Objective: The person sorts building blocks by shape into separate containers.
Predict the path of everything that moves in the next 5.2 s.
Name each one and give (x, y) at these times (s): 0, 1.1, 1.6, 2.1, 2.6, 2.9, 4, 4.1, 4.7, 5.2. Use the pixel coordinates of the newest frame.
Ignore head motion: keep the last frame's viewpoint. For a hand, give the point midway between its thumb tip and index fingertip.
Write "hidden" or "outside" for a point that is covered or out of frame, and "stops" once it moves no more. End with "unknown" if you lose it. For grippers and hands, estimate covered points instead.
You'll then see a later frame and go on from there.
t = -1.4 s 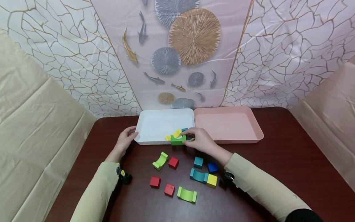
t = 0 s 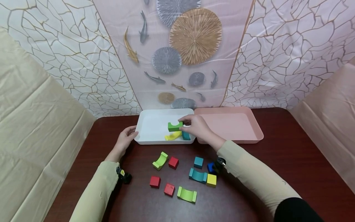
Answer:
right hand: (182, 124) (178, 121) (178, 124) (178, 126) (178, 125) (178, 124) (178, 124) (178, 124) (177, 130) (179, 137)

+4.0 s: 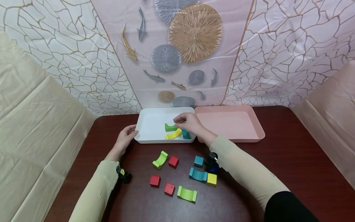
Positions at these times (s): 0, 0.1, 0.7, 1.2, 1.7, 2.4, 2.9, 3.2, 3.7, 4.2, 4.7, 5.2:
right hand: (178, 123) (178, 123) (177, 129) (179, 136) (184, 142) (190, 151) (190, 159) (192, 163) (192, 167) (193, 170) (193, 168) (191, 164)

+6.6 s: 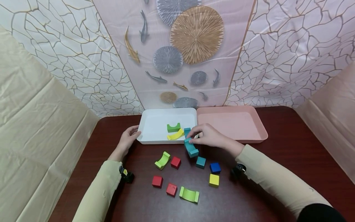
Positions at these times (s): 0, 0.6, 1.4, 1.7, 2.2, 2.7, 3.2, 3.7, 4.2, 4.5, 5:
teal arch block: (191, 148) (193, 136) (193, 127) (193, 122) (190, 117) (189, 118) (189, 120) (190, 122) stops
right hand: (191, 140) (194, 128) (195, 119) (195, 115) (194, 111) (194, 112) (194, 114) stops

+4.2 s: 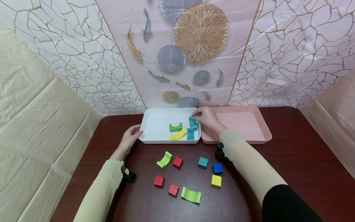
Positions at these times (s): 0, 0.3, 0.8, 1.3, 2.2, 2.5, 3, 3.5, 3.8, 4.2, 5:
right hand: (196, 117) (196, 116) (196, 116) (196, 116) (194, 122) (193, 126) (190, 137) (188, 153) (191, 163) (194, 173) (198, 191)

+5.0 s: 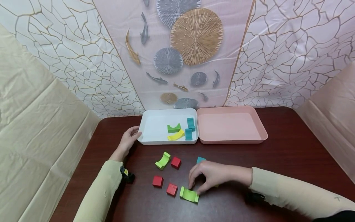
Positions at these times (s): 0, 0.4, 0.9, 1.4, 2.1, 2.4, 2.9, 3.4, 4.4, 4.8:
lime green arch block: (189, 195) (189, 195) (189, 195) (189, 194) (188, 187) (187, 182) (185, 172) (184, 161) (178, 144) (174, 137)
right hand: (196, 190) (197, 196) (198, 198) (198, 196) (196, 187) (195, 182) (193, 172) (192, 162) (185, 144) (181, 138)

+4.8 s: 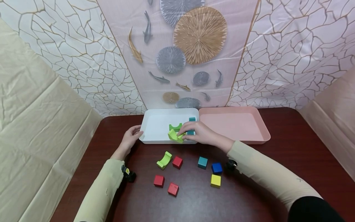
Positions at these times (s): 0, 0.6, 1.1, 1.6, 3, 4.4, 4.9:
lime green arch block: (176, 136) (170, 131) (165, 130) (162, 133) stops
right hand: (183, 137) (177, 132) (172, 131) (169, 134) stops

